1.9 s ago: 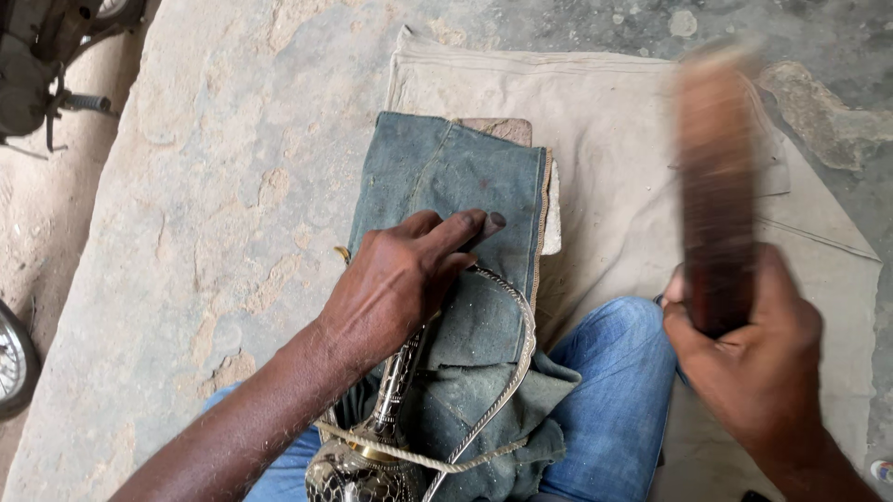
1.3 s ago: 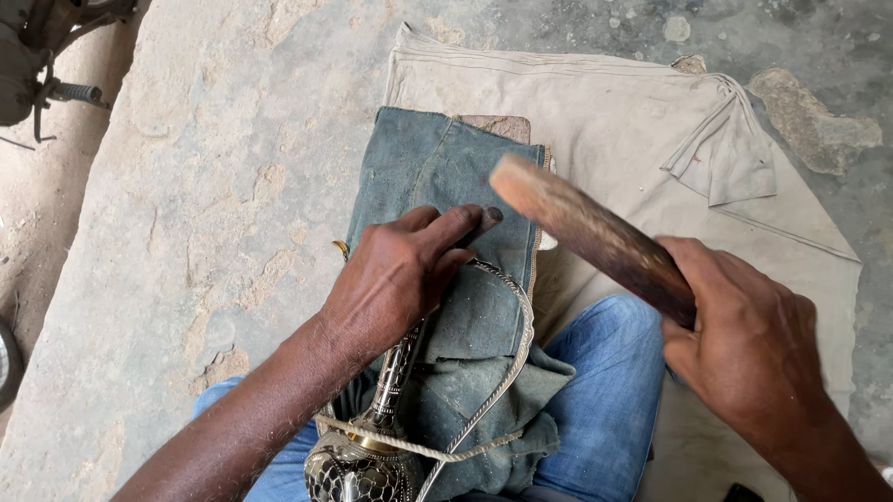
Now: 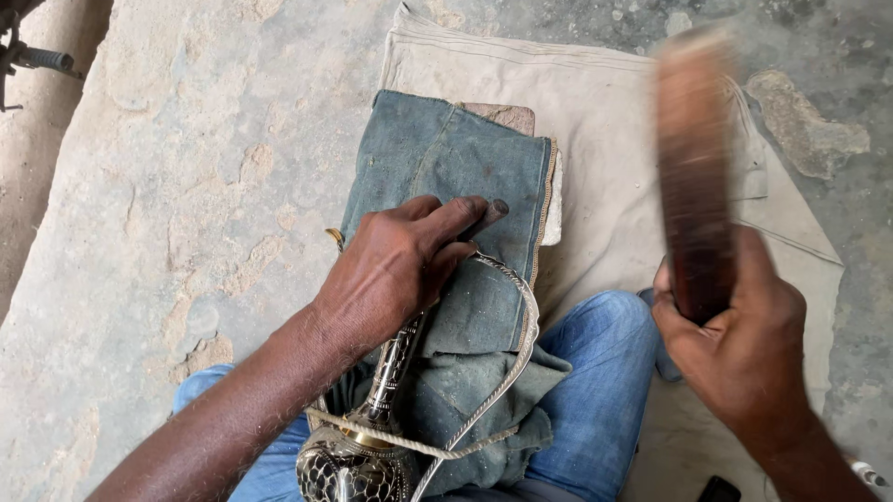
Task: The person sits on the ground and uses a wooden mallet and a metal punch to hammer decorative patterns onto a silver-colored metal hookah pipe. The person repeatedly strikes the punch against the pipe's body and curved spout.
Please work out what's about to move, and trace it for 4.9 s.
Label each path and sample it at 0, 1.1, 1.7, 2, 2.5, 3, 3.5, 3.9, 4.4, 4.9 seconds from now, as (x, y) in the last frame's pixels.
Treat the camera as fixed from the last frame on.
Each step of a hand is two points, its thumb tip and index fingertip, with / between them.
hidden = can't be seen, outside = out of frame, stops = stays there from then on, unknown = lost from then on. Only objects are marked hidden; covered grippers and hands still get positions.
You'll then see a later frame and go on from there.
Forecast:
wooden mallet stick: (695, 181) (700, 169) (711, 156) (612, 227) (615, 225) (603, 229) (706, 192) (696, 197) (617, 246) (713, 458)
metal punch: (483, 222) (479, 220) (480, 218) (482, 220) (482, 217) (479, 224) (483, 228) (488, 230) (489, 235) (309, 210)
left hand: (473, 251)/(485, 209) (477, 253)/(483, 211) (475, 253)/(479, 210) (477, 252)/(483, 211) (480, 248)/(485, 209) (472, 254)/(479, 211) (473, 256)/(484, 210) (472, 257)/(486, 212) (475, 260)/(490, 220) (338, 248)/(329, 228)
right hand: (661, 291)/(685, 248) (660, 263)/(680, 215) (676, 273)/(692, 235) (684, 307)/(676, 238) (680, 301)/(663, 231) (655, 313)/(663, 239) (660, 302)/(678, 252) (650, 298)/(670, 250) (681, 320)/(679, 256) (606, 442)/(626, 425)

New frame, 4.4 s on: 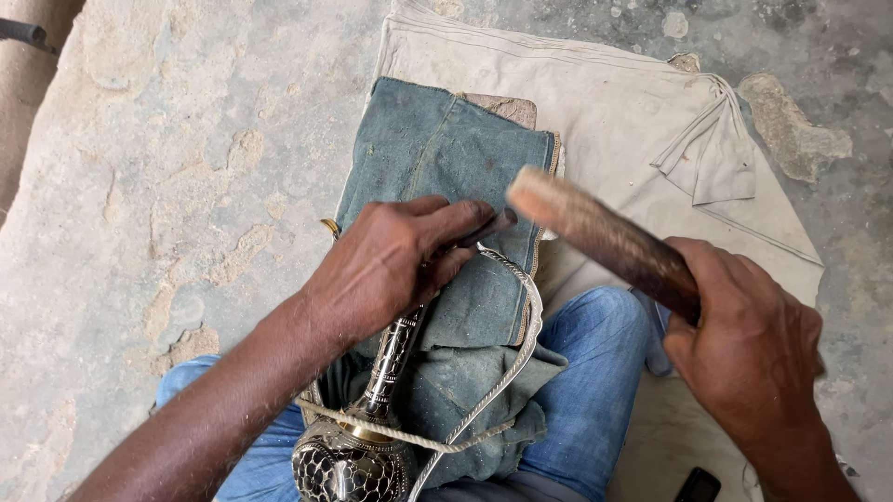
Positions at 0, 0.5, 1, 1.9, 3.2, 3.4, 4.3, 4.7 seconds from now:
wooden mallet stick: (611, 243) (696, 450) (729, 298) (728, 187) (621, 234) (676, 183) (622, 235) (719, 186)
metal punch: (488, 229) (304, 199) (474, 206) (469, 202) (471, 203) (472, 202) (476, 206) (479, 206)
left hand: (474, 254)/(489, 213) (333, 239)/(324, 218) (476, 240)/(499, 194) (464, 240)/(476, 186) stops
right hand: (671, 316)/(672, 254) (593, 434)/(613, 418) (618, 373)/(646, 325) (661, 289)/(698, 217) (645, 313)/(662, 224) (648, 300)/(676, 209) (645, 301)/(651, 215) (651, 287)/(679, 227)

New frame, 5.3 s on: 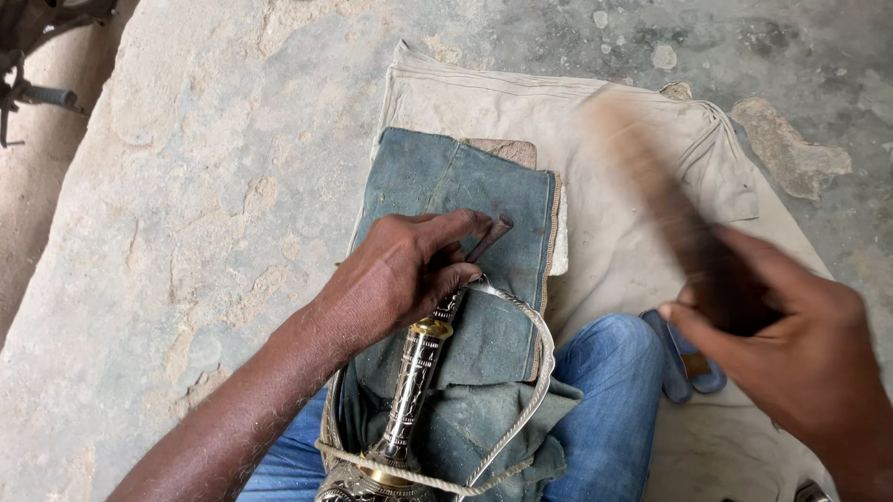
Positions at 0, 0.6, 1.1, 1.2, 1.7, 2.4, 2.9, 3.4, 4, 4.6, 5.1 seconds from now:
wooden mallet stick: (679, 223) (669, 273) (583, 499) (583, 499) hidden hidden hidden hidden hidden hidden hidden
metal punch: (487, 241) (462, 259) hidden hidden hidden outside outside outside (412, 482) (449, 463) (400, 446)
thin-framed eyeglasses: hidden hidden hidden hidden outside (550, 474) (544, 495) (509, 481) (528, 452) (537, 421) (507, 419)
left hand: (481, 278)/(489, 227) (452, 294)/(463, 252) outside unknown
right hand: (680, 313)/(701, 240) (663, 371)/(695, 288) outside/(648, 461) outside outside/(645, 447) (587, 469)/(580, 440) outside/(575, 461) outside/(577, 465) (592, 484)/(601, 460) (594, 403)/(599, 379) (570, 358)/(568, 348)

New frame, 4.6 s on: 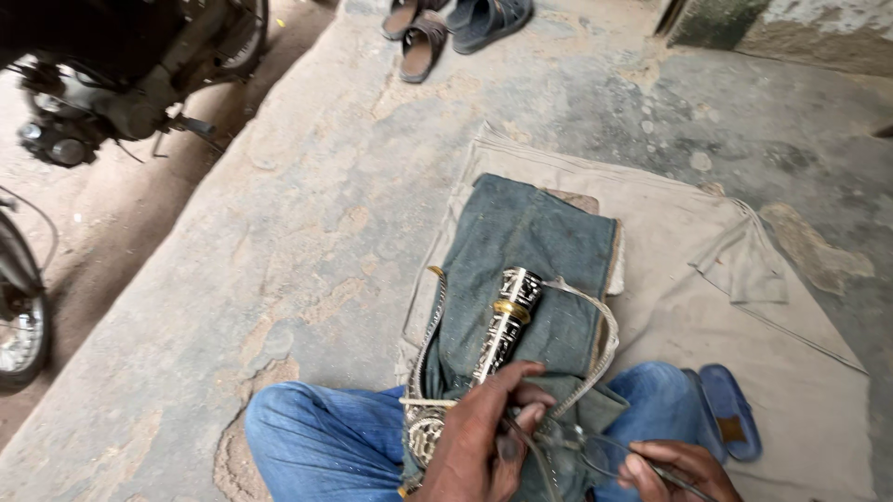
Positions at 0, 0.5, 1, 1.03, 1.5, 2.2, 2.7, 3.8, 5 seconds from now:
wooden mallet stick: hidden hidden hidden hidden hidden hidden (625, 461) (797, 365) (793, 292)
metal punch: (505, 443) (463, 422) hidden hidden hidden (494, 282) (543, 270) (557, 262) (558, 266)
thin-framed eyeglasses: (575, 443) (546, 438) hidden hidden hidden hidden hidden hidden hidden
left hand: (538, 421)/(538, 371) (525, 408)/(530, 400) outside unknown
right hand: (626, 449)/(631, 429) (605, 403)/(602, 396) outside outside outside (557, 380)/(565, 351) (600, 480)/(605, 440) (742, 362)/(771, 309) (707, 358)/(718, 329)

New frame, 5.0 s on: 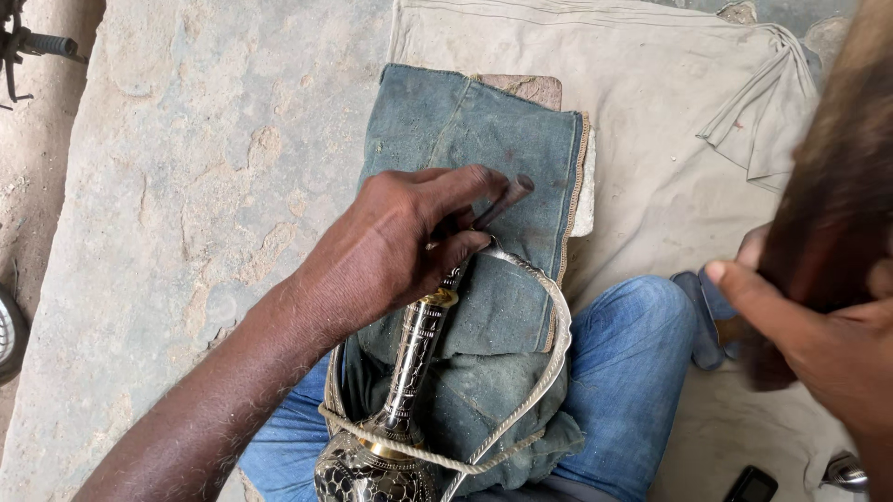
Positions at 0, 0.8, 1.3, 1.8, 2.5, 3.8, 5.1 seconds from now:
wooden mallet stick: (844, 181) (806, 186) (724, 347) (723, 347) (746, 308) (597, 249) (636, 232)
metal punch: (504, 202) (500, 202) (384, 210) (443, 255) (450, 313) (420, 310) (424, 310)
left hand: (482, 244)/(496, 194) (487, 239)/(503, 195) (401, 257)/(398, 215) (442, 304)/(448, 247) (441, 356)/(445, 300) (429, 345)/(412, 292) (429, 344)/(412, 293)
right hand: (711, 281)/(728, 240) (687, 316)/(716, 278) (684, 366)/(692, 341) (676, 406)/(695, 353) (676, 425)/(696, 381) (692, 347)/(674, 266) (674, 338)/(672, 269)

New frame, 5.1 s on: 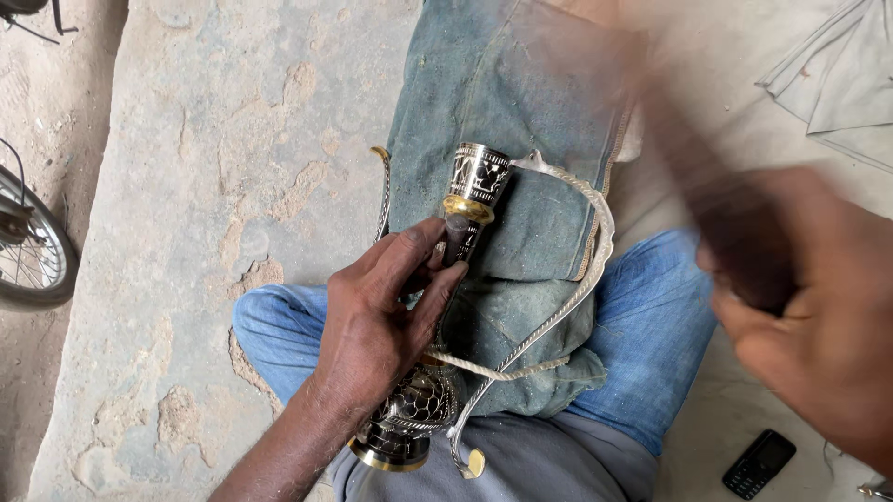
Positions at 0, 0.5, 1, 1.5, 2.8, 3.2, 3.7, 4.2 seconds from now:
wooden mallet stick: (684, 167) (788, 135) (625, 213) (697, 145) (664, 157) (711, 138) (642, 239) (685, 210)
metal punch: (455, 240) (461, 239) (463, 238) (468, 236) (460, 234) (466, 240) (475, 246) (471, 250)
left hand: (458, 274)/(445, 221) (463, 277)/(452, 227) (467, 275)/(457, 225) (466, 276)/(460, 226) (464, 276)/(450, 227) (465, 276)/(454, 228) (470, 282)/(463, 237) (471, 286)/(463, 237)
right hand: (712, 280)/(719, 206) (691, 265)/(697, 189) (714, 287)/(717, 216) (710, 280)/(710, 213) (716, 266)/(719, 198) (721, 286)/(726, 225) (733, 296)/(727, 217) (715, 307)/(727, 223)

